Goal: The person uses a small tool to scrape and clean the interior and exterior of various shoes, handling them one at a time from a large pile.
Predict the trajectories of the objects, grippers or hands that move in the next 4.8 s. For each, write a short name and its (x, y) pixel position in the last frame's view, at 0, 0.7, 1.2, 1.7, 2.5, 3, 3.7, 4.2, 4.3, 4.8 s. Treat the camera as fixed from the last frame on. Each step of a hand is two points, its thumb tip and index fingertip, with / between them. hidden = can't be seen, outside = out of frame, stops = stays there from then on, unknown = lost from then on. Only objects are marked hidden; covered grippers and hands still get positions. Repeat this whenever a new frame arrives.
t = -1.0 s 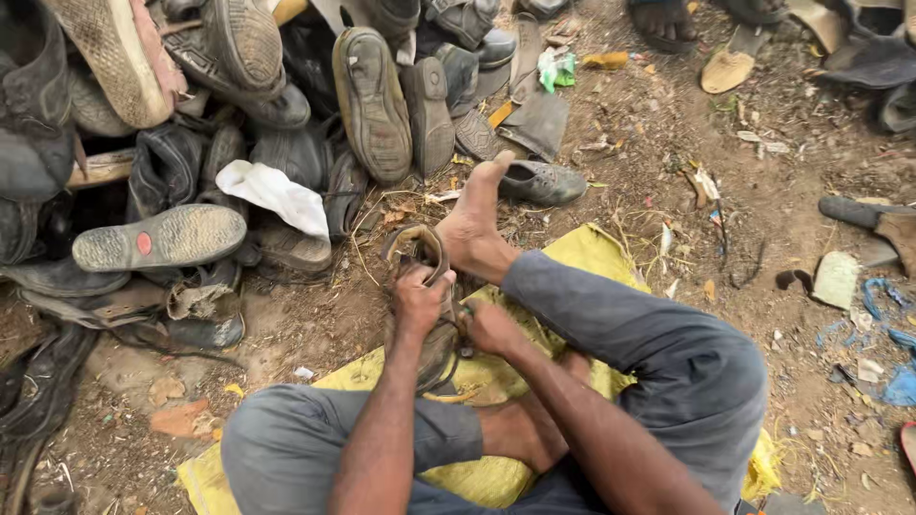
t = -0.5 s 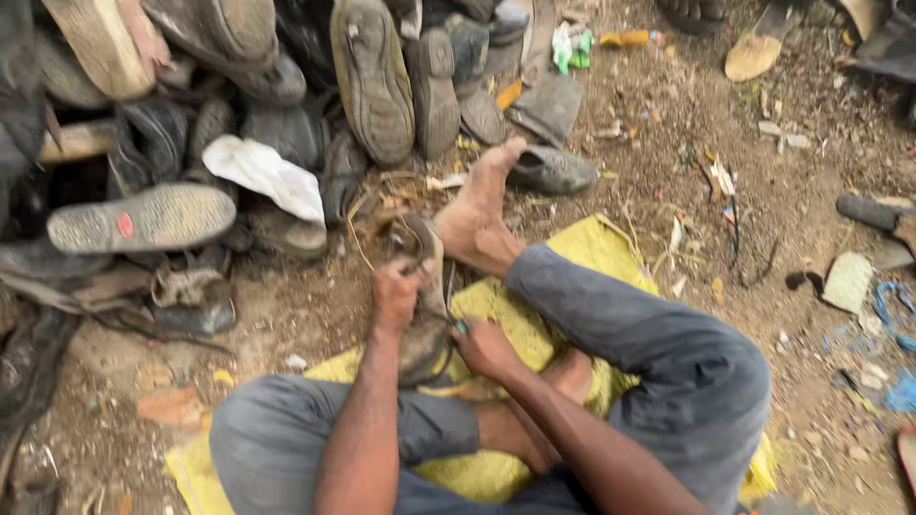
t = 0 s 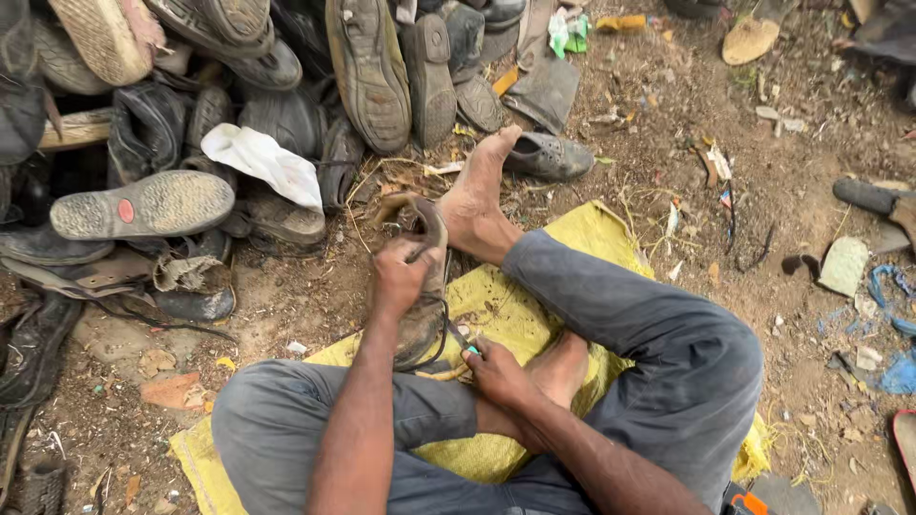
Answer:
worn brown shoe: (422, 293) (428, 280) (426, 285) (427, 283) (420, 285) (404, 295) (421, 279) (420, 287) (416, 278) (401, 273)
small knife with teal handle: (469, 346) (450, 330) (452, 355) (456, 374) (445, 387) (463, 413) (500, 345) (504, 350) (495, 352) (467, 334)
left hand: (437, 257)/(428, 248) (440, 298)/(398, 255) (440, 304)/(393, 262) (445, 300)/(393, 264) (438, 295)/(386, 265) (408, 292)/(395, 267) (439, 327)/(442, 309) (460, 301)/(441, 306) (463, 283)/(447, 291) (449, 270)/(426, 284)
right hand: (467, 352)/(467, 351) (447, 335)/(456, 355) (448, 362)/(452, 378) (453, 385)/(457, 401) (436, 389)/(439, 411) (459, 423)/(464, 421) (499, 356)/(494, 366) (505, 361)/(492, 360) (504, 368)/(490, 364) (469, 336)/(474, 356)

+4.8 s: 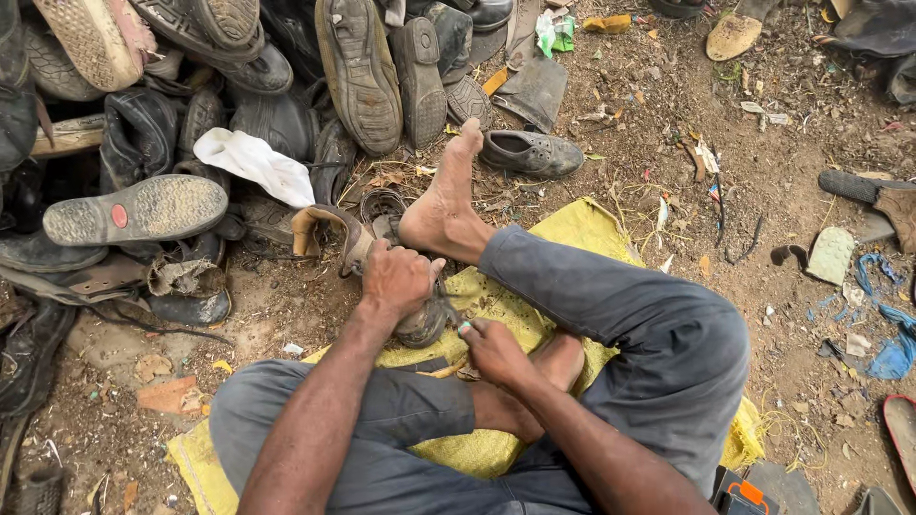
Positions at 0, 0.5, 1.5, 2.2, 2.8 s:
small knife with teal handle: (462, 325) (458, 337) (445, 341) (428, 321) (436, 351)
left hand: (442, 262)/(419, 276) (435, 256)/(418, 275) (416, 323)/(398, 297) (412, 319)/(392, 304) (394, 330)/(391, 301)
right hand: (464, 327)/(469, 346) (454, 339)/(464, 353) (452, 347)/(453, 365) (434, 346)/(442, 350) (440, 370)/(449, 375)

